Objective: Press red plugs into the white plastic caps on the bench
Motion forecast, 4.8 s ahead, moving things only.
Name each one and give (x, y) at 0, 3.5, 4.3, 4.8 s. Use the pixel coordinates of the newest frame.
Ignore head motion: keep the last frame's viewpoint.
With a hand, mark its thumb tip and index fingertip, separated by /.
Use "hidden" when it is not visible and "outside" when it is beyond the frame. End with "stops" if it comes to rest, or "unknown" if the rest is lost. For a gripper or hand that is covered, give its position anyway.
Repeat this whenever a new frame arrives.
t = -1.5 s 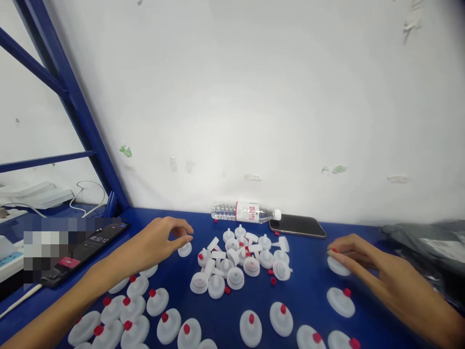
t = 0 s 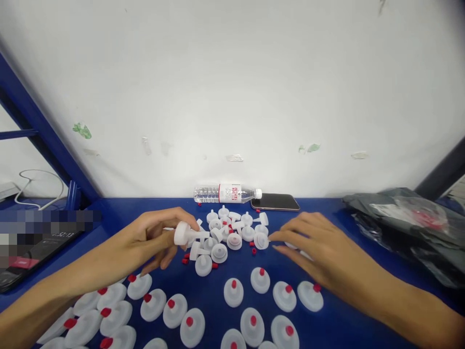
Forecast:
left hand: (188, 231)/(196, 239) (200, 255)/(201, 258) (196, 247)/(203, 252) (190, 253)/(208, 229)

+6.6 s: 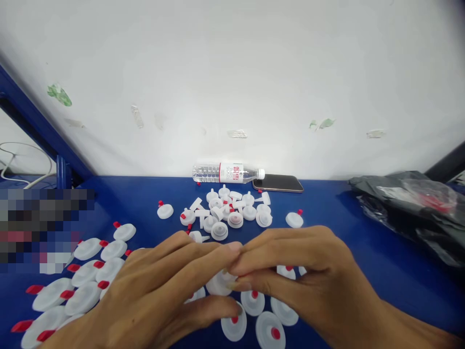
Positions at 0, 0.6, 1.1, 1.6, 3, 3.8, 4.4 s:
white plastic cap: (221, 282) (275, 238) stops
white plastic cap: hidden (197, 243) (197, 242) (204, 228) (187, 215) (166, 204) (173, 217)
left hand: (218, 304)/(232, 249) (197, 235)/(195, 229) (199, 247)/(200, 238) (208, 234)/(212, 220) (189, 222)/(195, 208) (169, 212)/(173, 194) (180, 223)/(179, 189)
right hand: (232, 279)/(223, 286) (278, 232)/(271, 235) (272, 206)/(267, 212) (273, 214)/(262, 214) (266, 215)/(256, 215) (214, 231)/(198, 234) (179, 204)/(171, 203)

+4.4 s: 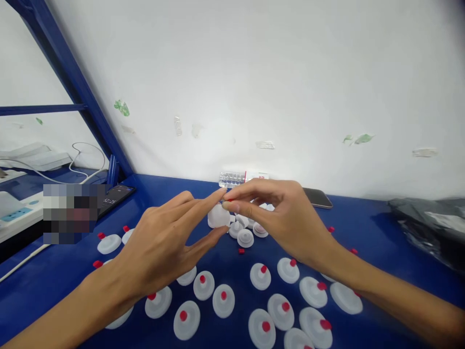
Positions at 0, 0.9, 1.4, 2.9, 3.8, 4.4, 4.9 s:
white plastic cap: (218, 216) (225, 261) stops
white plastic cap: hidden hidden hidden (213, 212) (219, 222) (263, 238) (275, 255)
small red plug: (229, 202) (226, 254) stops
left hand: (221, 223)/(222, 192) (209, 213)/(221, 195) (209, 214)/(216, 212) (222, 220)/(220, 206) (226, 229)/(230, 207) (225, 231)/(228, 191) (212, 224)/(231, 203)
right hand: (224, 206)/(219, 204) (224, 267)/(221, 255) (253, 208)/(253, 211) (246, 251)/(241, 252) (234, 224)/(233, 219) (263, 241)/(266, 246) (267, 254)/(274, 259)

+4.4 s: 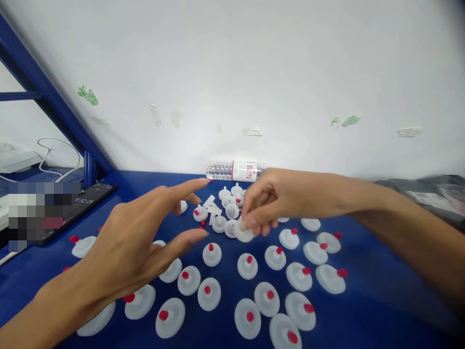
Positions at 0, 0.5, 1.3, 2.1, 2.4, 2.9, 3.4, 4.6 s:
white plastic cap: (245, 231) (261, 245) stops
white plastic cap: hidden hidden hidden (197, 213) (197, 210) (199, 211) (204, 216) (285, 212)
left hand: (203, 226)/(206, 183) (189, 220)/(210, 196) (188, 219)/(210, 203) (202, 219)/(209, 201) (208, 216)/(201, 198) (209, 221)/(211, 192) (205, 224)/(216, 203) (178, 212)/(191, 188)
right hand: (244, 233)/(249, 238) (252, 245)/(261, 250) (287, 214)/(294, 211) (261, 222)/(276, 221) (277, 217)/(282, 219) (275, 210)/(270, 213) (231, 234)/(211, 204) (281, 218)/(286, 219)

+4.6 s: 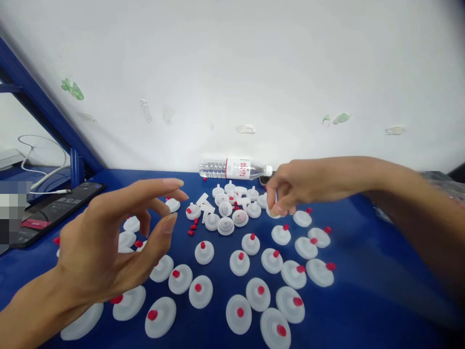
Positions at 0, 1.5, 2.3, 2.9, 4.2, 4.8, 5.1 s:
white plastic cap: hidden (196, 232) (175, 195) (195, 208) (265, 186) (287, 203) (287, 203)
left hand: (165, 211)/(177, 185) (185, 231)/(208, 210) (176, 202)/(188, 177) (185, 220)/(194, 206) (175, 209)/(189, 191) (174, 213)/(191, 195) (174, 211)/(192, 197)
right hand: (271, 215)/(277, 215) (191, 247)/(207, 247) (261, 190)/(261, 181) (223, 207)/(218, 203) (274, 183)/(274, 186) (279, 193)/(286, 192) (267, 195)/(270, 197)

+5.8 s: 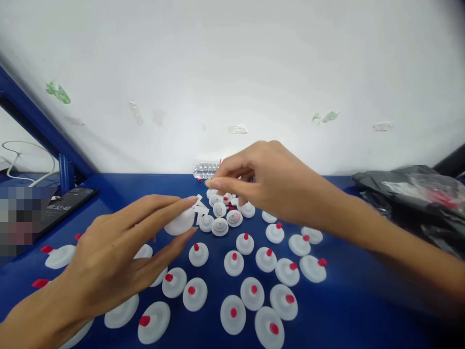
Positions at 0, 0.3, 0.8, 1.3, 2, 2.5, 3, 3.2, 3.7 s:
white plastic cap: (179, 222) (176, 217) (179, 216) (186, 215) (186, 214) (176, 212) (177, 215) (179, 216) (253, 217)
left hand: (186, 228)/(197, 206) (180, 224)/(193, 201) (181, 222)/(193, 200) (184, 227)/(193, 204) (181, 225)/(197, 198) (175, 224)/(187, 184) (181, 225)/(195, 188) (184, 227)/(198, 189) (164, 226)/(182, 193)
right hand: (211, 186)/(216, 200) (251, 210)/(239, 211) (246, 201)/(246, 208) (206, 223)/(209, 213) (202, 215)/(208, 210) (192, 205)/(205, 209) (187, 209)/(200, 212) (182, 213)/(195, 213) (256, 210)/(267, 212)

